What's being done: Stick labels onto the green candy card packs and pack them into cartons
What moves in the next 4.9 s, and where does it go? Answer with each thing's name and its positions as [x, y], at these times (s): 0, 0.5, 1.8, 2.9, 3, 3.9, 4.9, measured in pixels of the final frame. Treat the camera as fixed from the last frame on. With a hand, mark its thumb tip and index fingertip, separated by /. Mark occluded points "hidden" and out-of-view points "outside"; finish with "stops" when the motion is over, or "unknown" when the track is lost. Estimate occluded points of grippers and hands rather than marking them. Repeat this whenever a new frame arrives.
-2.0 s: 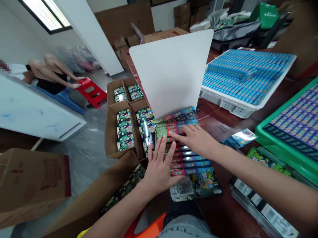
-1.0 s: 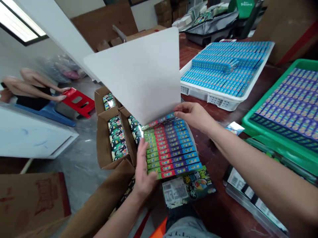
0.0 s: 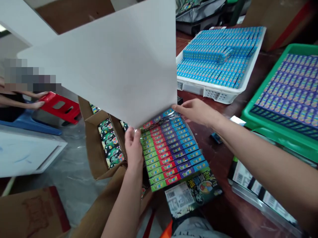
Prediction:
green printed display box filled with candy packs: [170, 147] [171, 147] [172, 152] [174, 154] [174, 154] [167, 137] [147, 129]
left hand: [136, 131]/[134, 126] [153, 124]/[159, 112] [165, 129]/[164, 121] [101, 134]/[77, 99] unknown
right hand: [172, 107]/[179, 116] [177, 112]/[180, 118] [203, 160]/[199, 151] [206, 63]/[190, 53] [207, 21]/[173, 46] [193, 157]/[178, 154] [176, 94]/[178, 94]

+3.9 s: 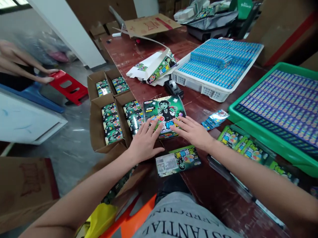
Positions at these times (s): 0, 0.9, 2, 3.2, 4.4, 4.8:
green printed display box filled with candy packs: [164, 116] [149, 107] [150, 107] [151, 108] hidden [117, 148]
left hand: [161, 145]/[163, 125] [157, 123]/[164, 110] [159, 125]/[163, 111] [159, 115]/[158, 107] unknown
right hand: [182, 134]/[170, 129] [177, 86]/[179, 87] [181, 98]/[181, 98] [168, 125]/[179, 116] [147, 137]/[148, 129] [142, 134]/[142, 128]

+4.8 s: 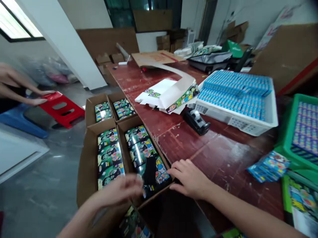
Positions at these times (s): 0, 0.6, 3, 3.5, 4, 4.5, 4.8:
empty display box with open white lid: [178, 95] [151, 93] [184, 140] stops
stack of small blue candy boxes: hidden hidden [253, 84] [237, 87] [268, 95] outside outside
right hand: [169, 189]/[167, 174] [191, 185]/[182, 175] outside unknown

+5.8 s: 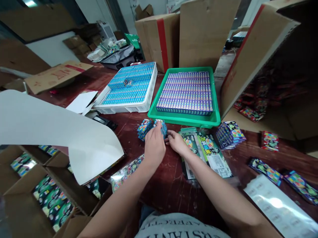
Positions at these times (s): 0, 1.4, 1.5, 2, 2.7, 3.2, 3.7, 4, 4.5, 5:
green candy card in clear sleeve: [191, 155] [185, 181] [185, 175] [196, 181] [192, 185] [195, 188] [174, 192] [160, 189] [151, 166] [192, 179]
small purple candy box: [235, 131] [235, 131] [235, 131] [235, 131] [235, 131] [235, 131] [224, 125] [163, 127] [193, 149] [235, 205]
small blue candy box: hidden [156, 124] [156, 124] [156, 124] [156, 124] [156, 124] [156, 124] [156, 127] [186, 141] [222, 204]
left hand: [162, 137]/[161, 123] [193, 187]/[194, 175] [192, 175]/[192, 169] [189, 160]/[183, 145] [188, 156]/[187, 158] [189, 162]/[191, 161] [175, 162]/[178, 160] [153, 163]/[157, 160] [128, 154]/[128, 153] [178, 157]/[177, 152]
right hand: [169, 135]/[165, 130] [197, 172]/[196, 176] [199, 162]/[197, 159] [203, 165]/[205, 152] [199, 160]/[199, 160] [209, 164]/[202, 159] [218, 133]/[211, 118] [154, 133]/[167, 120] [176, 155]/[188, 132] [228, 214]/[226, 184]

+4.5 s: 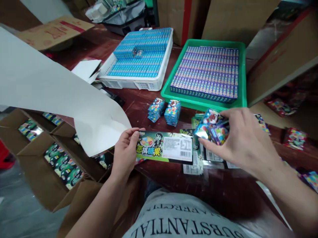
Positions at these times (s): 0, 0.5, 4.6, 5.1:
green candy card in clear sleeve: [164, 147] [205, 164] [213, 151] [212, 152]
small purple candy box: [220, 134] [246, 192] hidden hidden
small blue candy box: [206, 126] [231, 189] hidden hidden
small red candy box: [296, 139] [296, 139] [300, 130] [284, 136]
left hand: [141, 132]/[139, 130] [193, 141]/[191, 136] [208, 129]/[201, 127] [208, 129]/[201, 128]
right hand: [198, 138]/[214, 116] [239, 199]/[240, 172] [302, 129]/[293, 124] outside

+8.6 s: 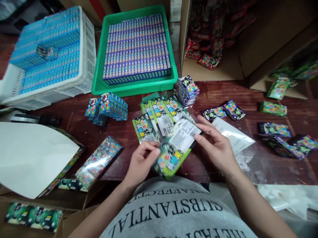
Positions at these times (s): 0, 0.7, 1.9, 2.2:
green candy card in clear sleeve: [176, 148] [196, 155] [205, 153] [203, 149]
left hand: [159, 148]/[155, 149] [189, 135]/[191, 131] [205, 135]/[205, 134] [208, 128]/[210, 122]
right hand: [196, 137]/[195, 125] [210, 139]/[217, 130] [225, 142]/[217, 137] [237, 135]/[244, 127]

